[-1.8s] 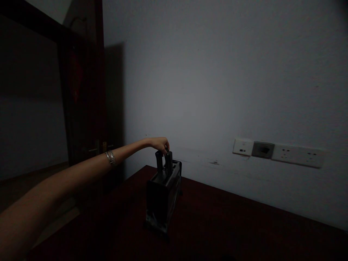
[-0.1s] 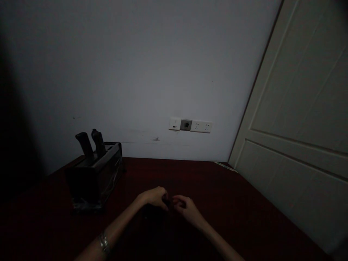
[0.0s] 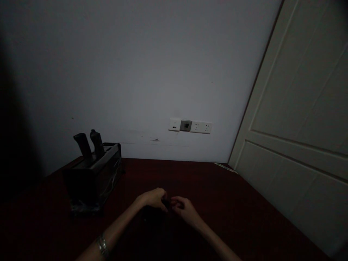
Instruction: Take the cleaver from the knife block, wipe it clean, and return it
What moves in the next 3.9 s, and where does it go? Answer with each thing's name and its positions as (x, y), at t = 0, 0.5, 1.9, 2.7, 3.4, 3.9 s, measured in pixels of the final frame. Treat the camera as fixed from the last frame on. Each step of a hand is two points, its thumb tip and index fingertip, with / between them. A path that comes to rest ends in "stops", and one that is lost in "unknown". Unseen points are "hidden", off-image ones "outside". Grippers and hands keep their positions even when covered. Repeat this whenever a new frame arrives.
black cloth with white edging: (156, 213) (160, 196) (176, 189) (182, 188) (207, 200) (239, 242)
left hand: (166, 213)/(166, 204) (168, 184)/(165, 183) (168, 181)/(171, 179) (178, 177)/(174, 178) (194, 200)/(191, 195) (217, 245)/(213, 211)
right hand: (174, 208)/(170, 200) (169, 191)/(166, 185) (188, 183)/(191, 177) (197, 182)/(195, 181) (218, 188)/(215, 190) (246, 225)/(242, 214)

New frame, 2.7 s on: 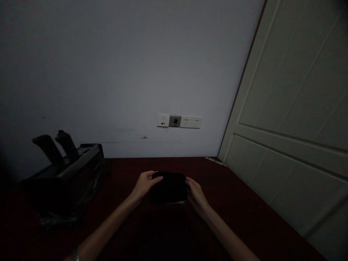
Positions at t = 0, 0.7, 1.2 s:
black cloth with white edging: (169, 188) (194, 198) (225, 236)
left hand: (164, 177)/(160, 178) (181, 200)/(178, 194) (203, 242)/(201, 208)
right hand: (184, 180)/(182, 179) (205, 185)/(202, 187) (232, 219)/(229, 207)

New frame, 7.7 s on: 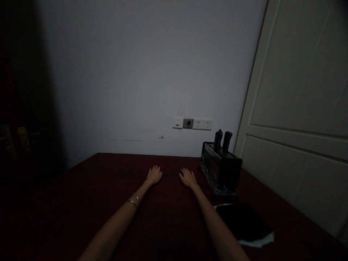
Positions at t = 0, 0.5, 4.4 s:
black and steel knife block: (220, 170) (220, 170) (227, 164)
steel cleaver with black handle: (226, 144) (226, 144) (234, 136)
left hand: (162, 173)/(161, 168) (162, 173)/(161, 169) (221, 141)/(223, 145)

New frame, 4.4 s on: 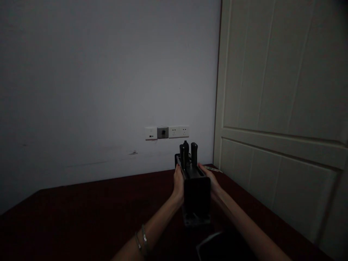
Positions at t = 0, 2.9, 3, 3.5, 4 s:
black and steel knife block: (194, 191) (35, 253) stops
black cloth with white edging: (223, 248) (223, 248) (223, 248) (223, 248) (250, 251)
steel cleaver with black handle: (194, 157) (16, 197) stops
left hand: (181, 164)/(187, 167) outside outside unknown
right hand: (196, 164)/(192, 166) (101, 187)/(94, 184) (113, 185)/(106, 183) (184, 186)/(180, 188) (245, 218)/(239, 212)

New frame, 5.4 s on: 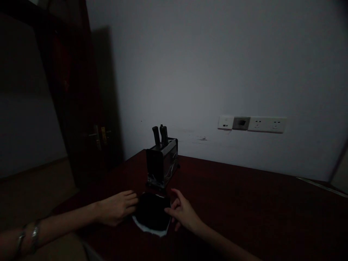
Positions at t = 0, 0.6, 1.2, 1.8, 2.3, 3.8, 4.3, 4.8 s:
black cloth with white edging: (152, 214) (150, 214) (150, 214) (150, 214) (152, 212) (147, 207) stops
right hand: (168, 207)/(172, 190) (167, 188)/(164, 178) (165, 189)/(163, 178) (172, 201)/(164, 193) (168, 225)/(161, 210) (254, 199)/(256, 195) stops

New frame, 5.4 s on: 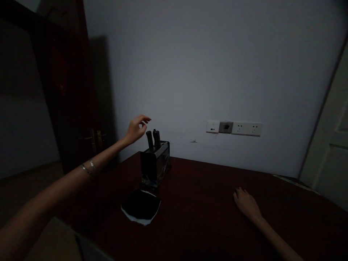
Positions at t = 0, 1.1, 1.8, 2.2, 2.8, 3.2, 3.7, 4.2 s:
steel cleaver with black handle: (150, 142) (150, 143) (151, 141) (150, 137) (147, 132) (146, 127) (141, 120) (154, 121)
left hand: (146, 126)/(151, 121) (151, 141)/(153, 139) (152, 140)/(154, 139) (150, 135)/(152, 133) (149, 119)/(150, 118) (148, 111)/(149, 110) (142, 99)/(143, 99) (157, 93)/(160, 94)
right hand: (236, 194)/(236, 191) (236, 198)/(233, 195) (236, 200)/(234, 196) (236, 198)/(234, 194) (236, 197)/(234, 194) (236, 198)/(234, 194) (235, 196)/(236, 191) (241, 180)/(238, 177)

